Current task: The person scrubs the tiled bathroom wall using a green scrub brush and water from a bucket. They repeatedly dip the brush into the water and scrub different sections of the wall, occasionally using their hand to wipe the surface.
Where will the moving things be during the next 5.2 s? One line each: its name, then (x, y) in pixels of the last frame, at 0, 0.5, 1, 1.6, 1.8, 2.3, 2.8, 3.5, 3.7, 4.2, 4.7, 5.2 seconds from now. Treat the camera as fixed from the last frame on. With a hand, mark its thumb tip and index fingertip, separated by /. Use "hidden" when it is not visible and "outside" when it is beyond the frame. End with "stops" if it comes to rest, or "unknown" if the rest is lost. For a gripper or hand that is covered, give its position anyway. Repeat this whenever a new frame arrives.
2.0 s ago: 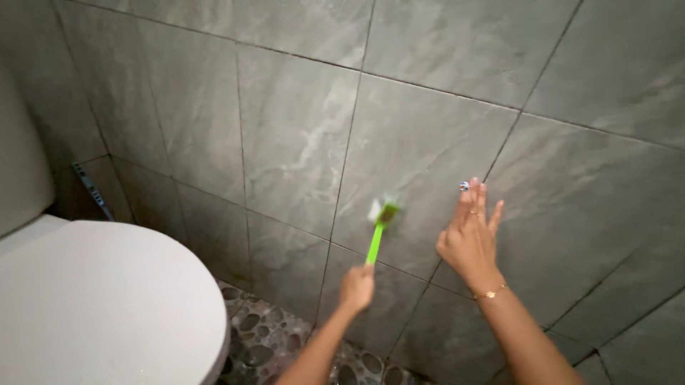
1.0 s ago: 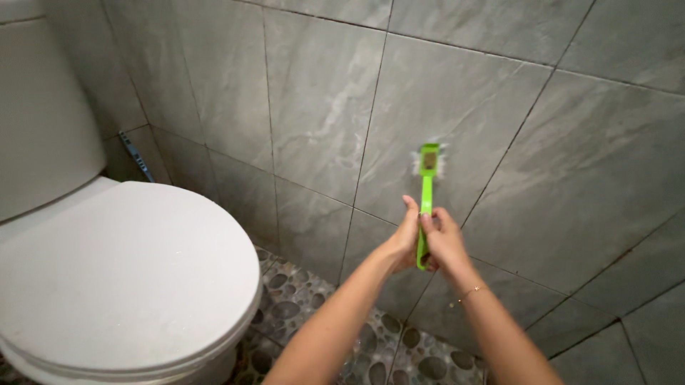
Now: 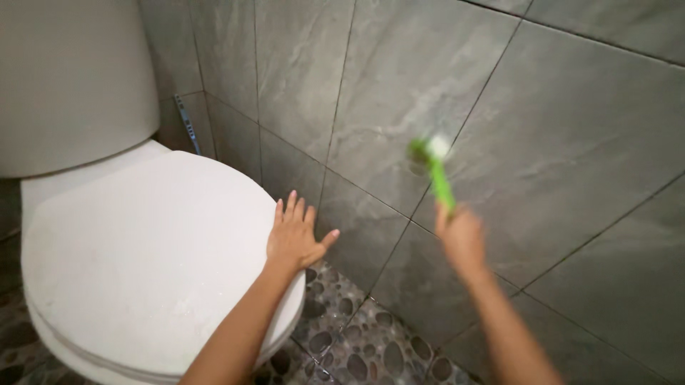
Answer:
green scrub brush: (437, 170) (444, 164) (471, 167) (487, 234) (556, 315) (548, 300) (522, 257) (601, 304) (569, 262) (607, 301) outside outside
left hand: (336, 231)/(309, 204) (340, 230)/(311, 206) (338, 236)/(314, 211) (336, 241)/(317, 214) (334, 244)/(317, 215) (335, 248)/(322, 217) (336, 251)/(325, 219) (338, 251)/(328, 221) (337, 250)/(328, 221) (335, 252)/(326, 224) (319, 255)/(319, 227) (287, 265)/(308, 246)
right hand: (442, 214)/(451, 228) (443, 211)/(451, 225) (471, 215)/(482, 234) (509, 264)/(523, 283) (550, 341)/(564, 363) (553, 324)/(569, 352) (534, 287)/(550, 317) (595, 323)/(611, 364) (578, 293)/(596, 334) (608, 322)/(621, 362) outside outside

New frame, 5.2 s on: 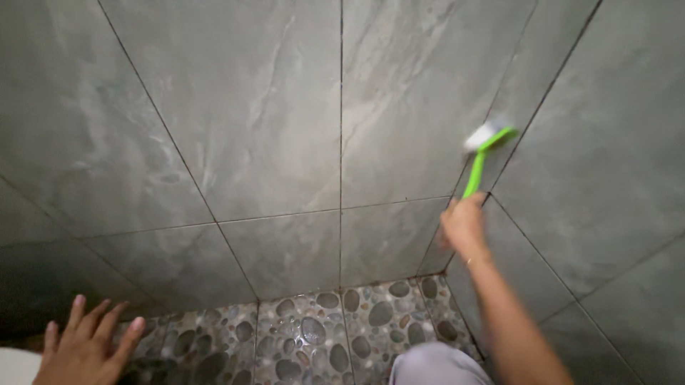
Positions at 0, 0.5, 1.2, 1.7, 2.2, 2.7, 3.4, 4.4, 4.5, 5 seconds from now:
green scrub brush: (479, 158) (493, 107) (412, 161) (342, 181) (308, 217) (301, 172) (301, 252) (290, 252) (266, 212) (260, 192)
left hand: (125, 359)/(138, 317) (134, 358)/(144, 314) (157, 312)/(137, 290) (152, 313)/(125, 299) (147, 314)/(120, 299) (144, 311)/(118, 296) (145, 311)/(118, 299) (146, 307)/(119, 299) (147, 308)/(121, 300) (150, 312)/(124, 303)
right hand: (444, 210)/(465, 209) (442, 181)/(470, 173) (412, 211)/(436, 179) (355, 217)/(362, 213) (338, 232)/(349, 231) (326, 220)/(340, 225) (314, 249)/(341, 251) (296, 242)/(321, 241) (293, 227)/(314, 229) (291, 225)/(309, 227)

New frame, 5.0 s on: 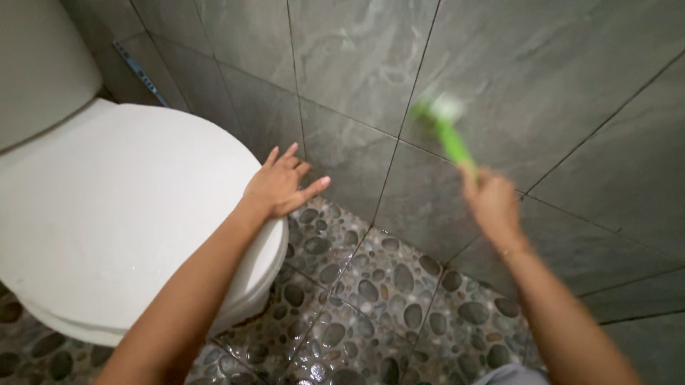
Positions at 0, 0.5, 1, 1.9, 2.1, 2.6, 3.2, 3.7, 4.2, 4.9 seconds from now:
green scrub brush: (447, 135) (480, 114) (508, 106) (516, 120) (500, 167) (510, 184) (496, 224) (487, 225) (476, 224) (527, 125)
right hand: (458, 181)/(469, 194) (477, 176)/(486, 193) (506, 171)/(507, 183) (521, 178)/(529, 201) (519, 193)/(530, 210) (531, 213)/(542, 227) (523, 234)/(538, 246) (513, 234)/(535, 256) (500, 230)/(523, 247) (523, 186)/(529, 205)

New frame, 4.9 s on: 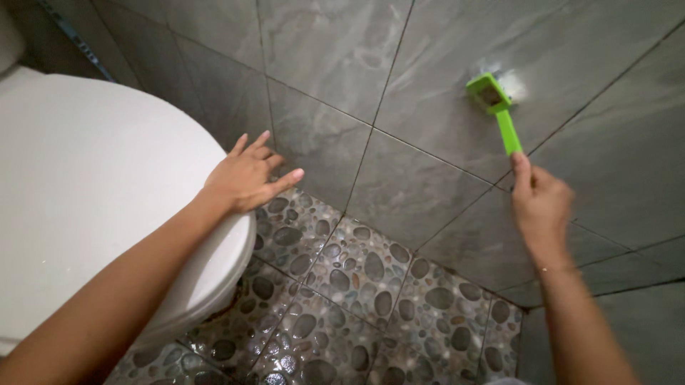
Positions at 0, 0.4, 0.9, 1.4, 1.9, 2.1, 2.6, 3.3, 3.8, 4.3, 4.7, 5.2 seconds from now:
green scrub brush: (503, 117) (447, 140) (402, 135) (381, 152) (358, 163) (339, 142) (272, 147) outside outside hidden outside outside
left hand: (299, 176)/(279, 161) (300, 178)/(278, 162) (301, 179)/(280, 164) (304, 178)/(281, 162) (286, 188)/(266, 166) (265, 207)/(245, 184) outside outside outside outside outside outside
right hand: (498, 178)/(502, 197) (468, 172)/(479, 190) (421, 158)/(440, 177) (394, 166)/(415, 182) (370, 180)/(387, 197) (366, 165)/(377, 182) (312, 180)/(334, 202) outside outside unknown

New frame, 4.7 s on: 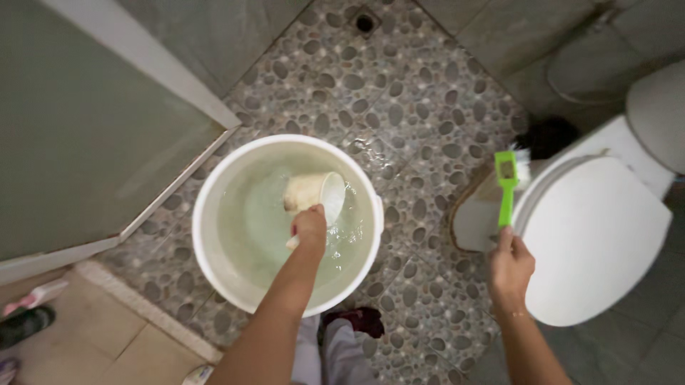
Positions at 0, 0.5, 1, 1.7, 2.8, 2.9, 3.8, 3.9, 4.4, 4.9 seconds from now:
green scrub brush: (507, 190) (618, 279) outside outside outside outside outside outside outside outside
white plastic water dipper: (315, 199) (344, 203) (511, 218) hidden outside outside outside outside (629, 235) (652, 277)
left hand: (314, 230)/(310, 215) (337, 245)/(331, 242) (471, 254)/(469, 235) outside outside outside outside/(670, 299) (652, 293)/(635, 276) (571, 252)/(571, 224) (678, 348)/outside
right hand: (510, 227)/(495, 241) (600, 320)/(571, 325) outside outside outside outside outside outside outside outside

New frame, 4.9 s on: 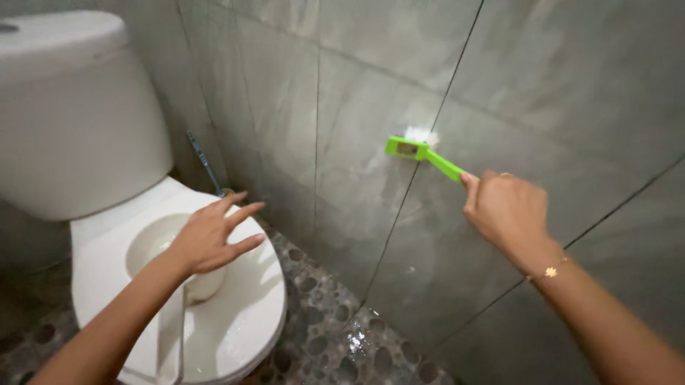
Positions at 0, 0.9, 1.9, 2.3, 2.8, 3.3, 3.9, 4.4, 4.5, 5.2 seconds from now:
green scrub brush: (432, 157) (453, 179) (512, 178) (479, 221) (469, 215) (491, 218) (559, 228) (537, 217) (535, 215) (527, 216)
white plastic water dipper: (174, 262) (174, 262) (174, 262) (174, 262) (174, 262) (174, 262) (174, 262) (174, 262) (174, 262) (226, 261)
left hand: (259, 237)/(252, 204) (293, 239)/(306, 199) (294, 237)/(310, 198) (293, 241)/(309, 200) (293, 238)/(309, 198) (294, 222)/(306, 185) (311, 204)/(294, 165) (277, 186)/(258, 148) (252, 182)/(223, 153) (296, 201)/(262, 185)
right hand: (465, 181)/(484, 198) (468, 223)/(484, 200) (523, 226)/(534, 215) (502, 259)/(512, 247) (497, 249)/(509, 241) (527, 258)/(540, 250) (569, 268)/(577, 267) (552, 259)/(567, 258) (557, 259)/(573, 258) (539, 254)/(555, 253)

